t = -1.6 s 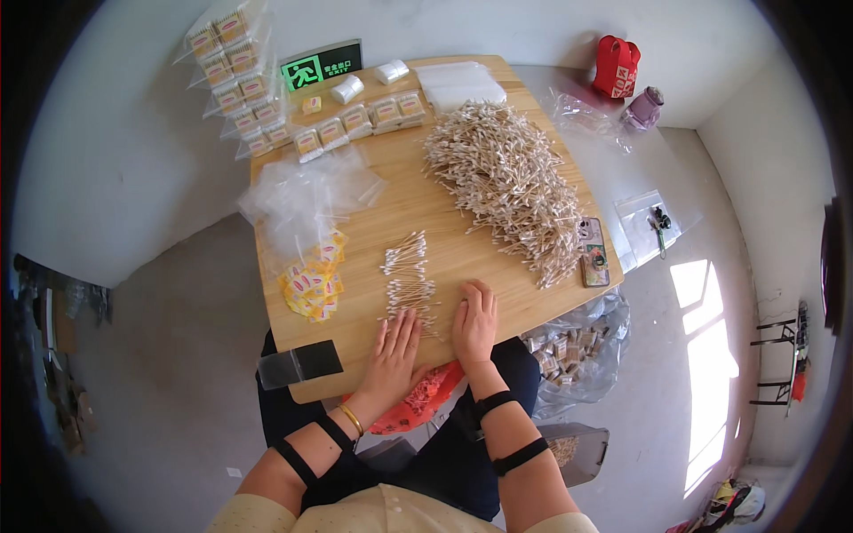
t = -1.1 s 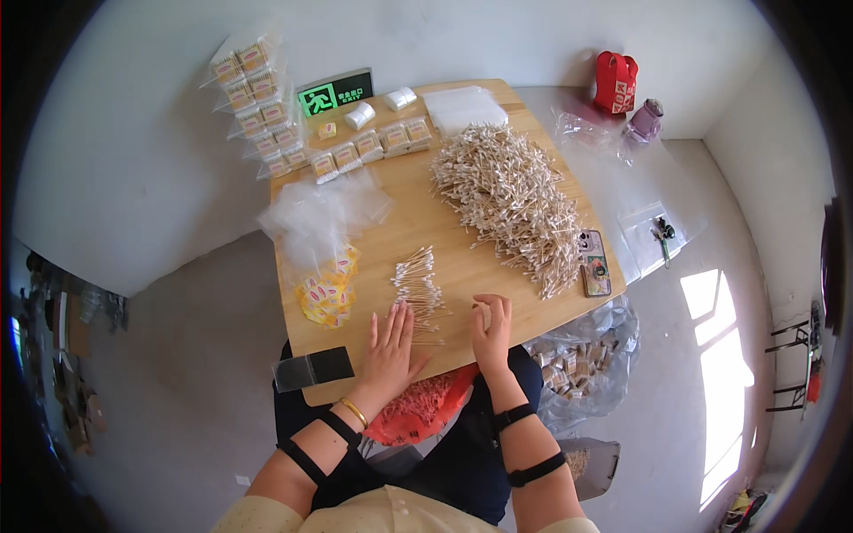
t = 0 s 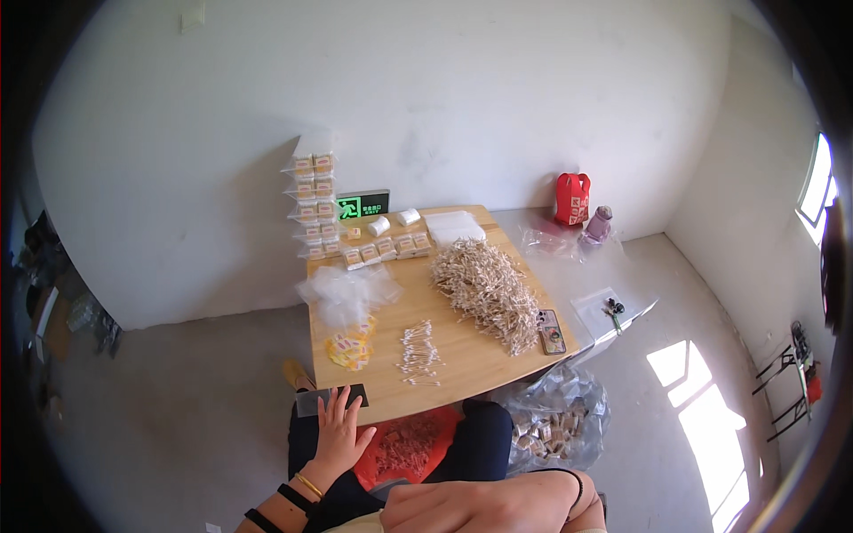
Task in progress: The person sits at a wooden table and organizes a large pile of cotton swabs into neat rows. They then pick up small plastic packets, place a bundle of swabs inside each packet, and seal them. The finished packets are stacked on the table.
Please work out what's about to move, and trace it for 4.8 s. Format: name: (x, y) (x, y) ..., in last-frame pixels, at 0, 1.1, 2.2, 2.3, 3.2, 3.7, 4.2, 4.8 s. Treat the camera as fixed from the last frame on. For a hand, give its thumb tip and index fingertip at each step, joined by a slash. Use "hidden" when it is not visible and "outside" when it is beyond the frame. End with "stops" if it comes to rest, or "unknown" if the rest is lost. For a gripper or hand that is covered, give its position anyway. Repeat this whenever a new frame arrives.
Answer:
small batch of cotton swabs: (420, 353) (420, 353) (418, 339) stops
left hand: (375, 431)/(359, 400) (406, 420)/(397, 392) (406, 383)/(403, 379) (406, 383)/(403, 380) (418, 398)/(409, 358) (420, 390)/(414, 348) (422, 384)/(411, 343) (421, 378)/(412, 347)
right hand: outside (452, 398)/(449, 383) (427, 392)/(424, 377) (427, 392)/(424, 377) (440, 379)/(439, 369) (437, 366)/(438, 353) (443, 367)/(443, 349) (435, 368)/(437, 351)

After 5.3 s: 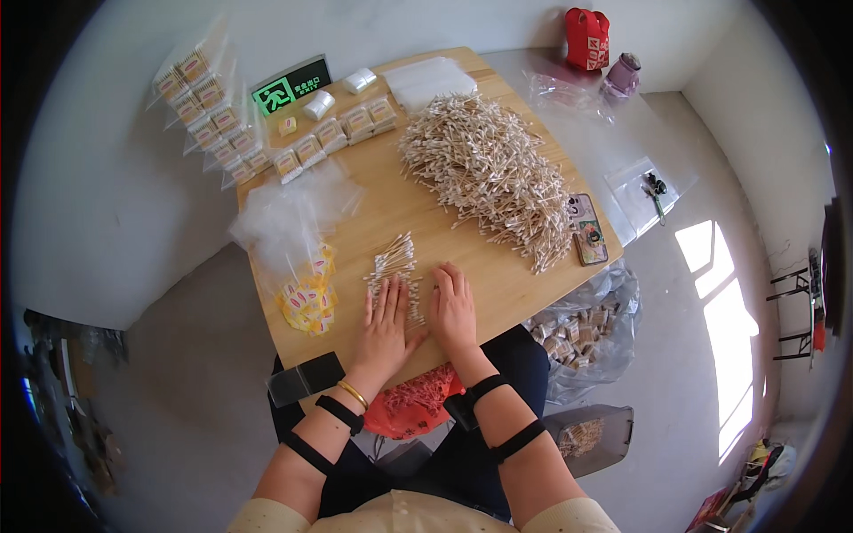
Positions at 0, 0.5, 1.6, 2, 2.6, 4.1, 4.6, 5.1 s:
left hand: (426, 332)/(402, 285) (423, 334)/(395, 285) (426, 340)/(394, 277) (426, 348)/(400, 290) (420, 347)/(398, 290) (420, 357)/(400, 298) (411, 348)/(390, 278) (427, 371)/(398, 324)

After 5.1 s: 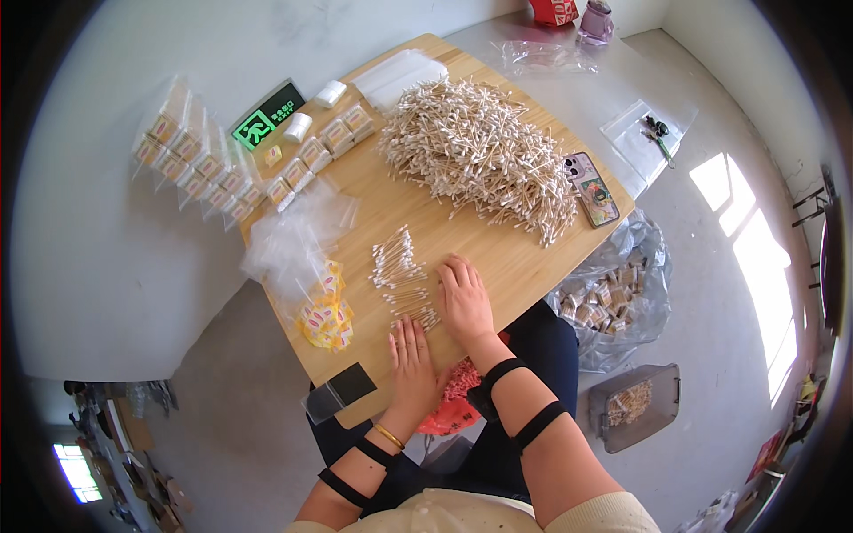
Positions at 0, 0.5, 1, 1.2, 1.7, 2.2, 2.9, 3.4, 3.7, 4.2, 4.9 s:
left hand: (456, 365)/(417, 324) (454, 367)/(420, 325) (463, 376)/(428, 334) (462, 369)/(426, 327) (421, 339)/(383, 304) (446, 360)/(392, 308) (412, 284)/(377, 257) (437, 295)/(399, 256) (434, 293)/(398, 250) (432, 297)/(400, 254) (432, 312)/(402, 269)
right hand: (441, 286)/(442, 269) (440, 286)/(441, 269) (442, 287)/(442, 268) (444, 286)/(443, 266) (428, 307)/(424, 275) (459, 301)/(451, 275) (419, 277)/(413, 243) (446, 260)/(439, 231) (442, 261)/(438, 232) (439, 265)/(436, 236) (435, 264)/(435, 237)

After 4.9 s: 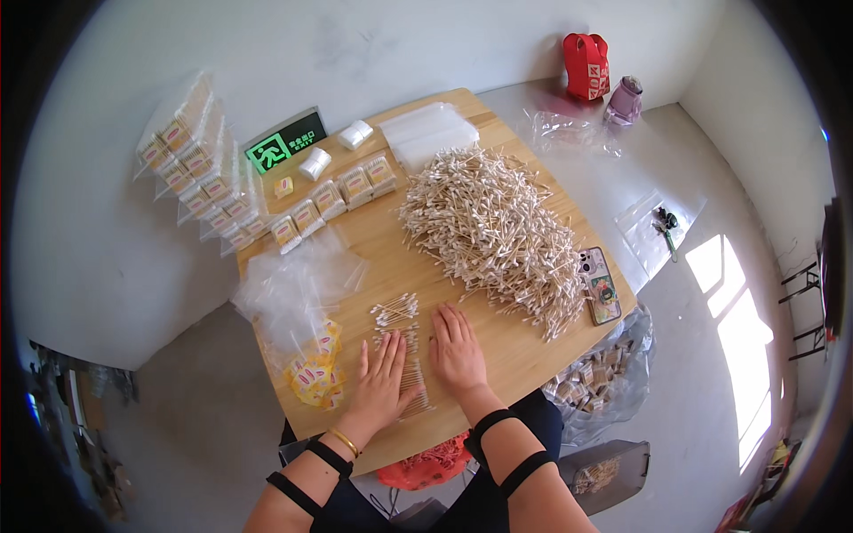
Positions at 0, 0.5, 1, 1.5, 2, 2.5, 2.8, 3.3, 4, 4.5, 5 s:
left hand: (424, 385)/(400, 338) (420, 366)/(397, 318) (414, 348)/(397, 301) (410, 337)/(394, 290) (418, 300)/(394, 261) (424, 276)/(393, 243) (410, 287)/(388, 253) (405, 298)/(399, 264) (420, 323)/(393, 278) (417, 302)/(390, 262) (415, 286)/(385, 251)

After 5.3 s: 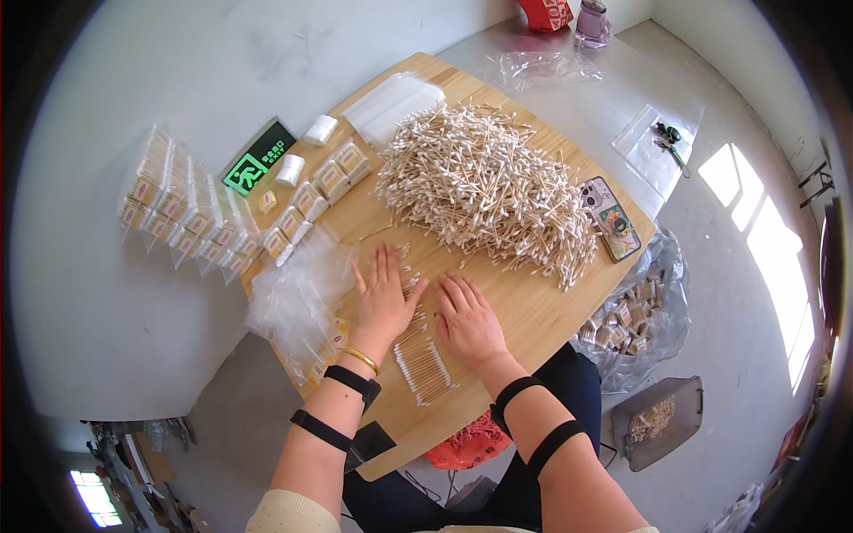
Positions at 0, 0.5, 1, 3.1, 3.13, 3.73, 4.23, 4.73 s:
small batch of cotton swabs: (410, 329) (412, 329) (420, 344) hidden hidden hidden (421, 330) (419, 334)

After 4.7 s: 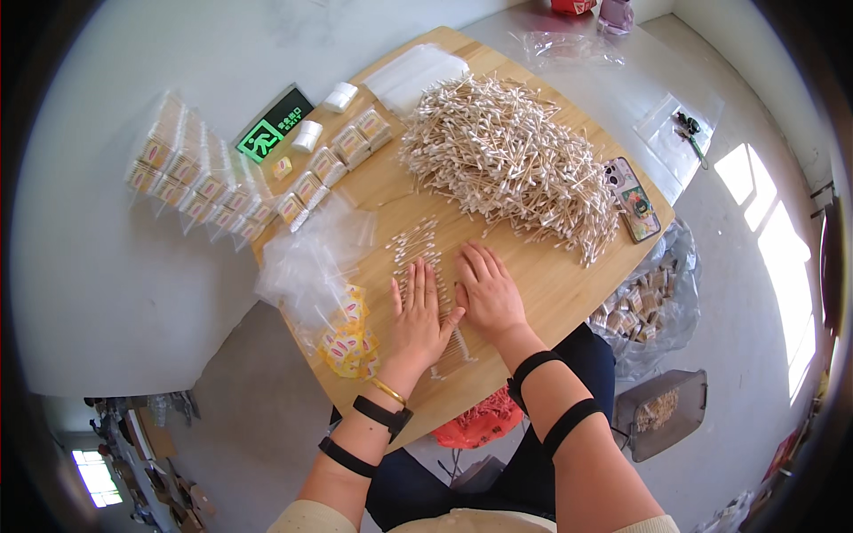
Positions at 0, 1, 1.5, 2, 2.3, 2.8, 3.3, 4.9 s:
right hand: (460, 285)/(459, 254) (457, 286)/(458, 256) (458, 285)/(459, 256) (457, 287)/(460, 256) (458, 286)/(458, 256) (458, 287)/(459, 257) (456, 286)/(458, 256) (444, 243)/(440, 218)

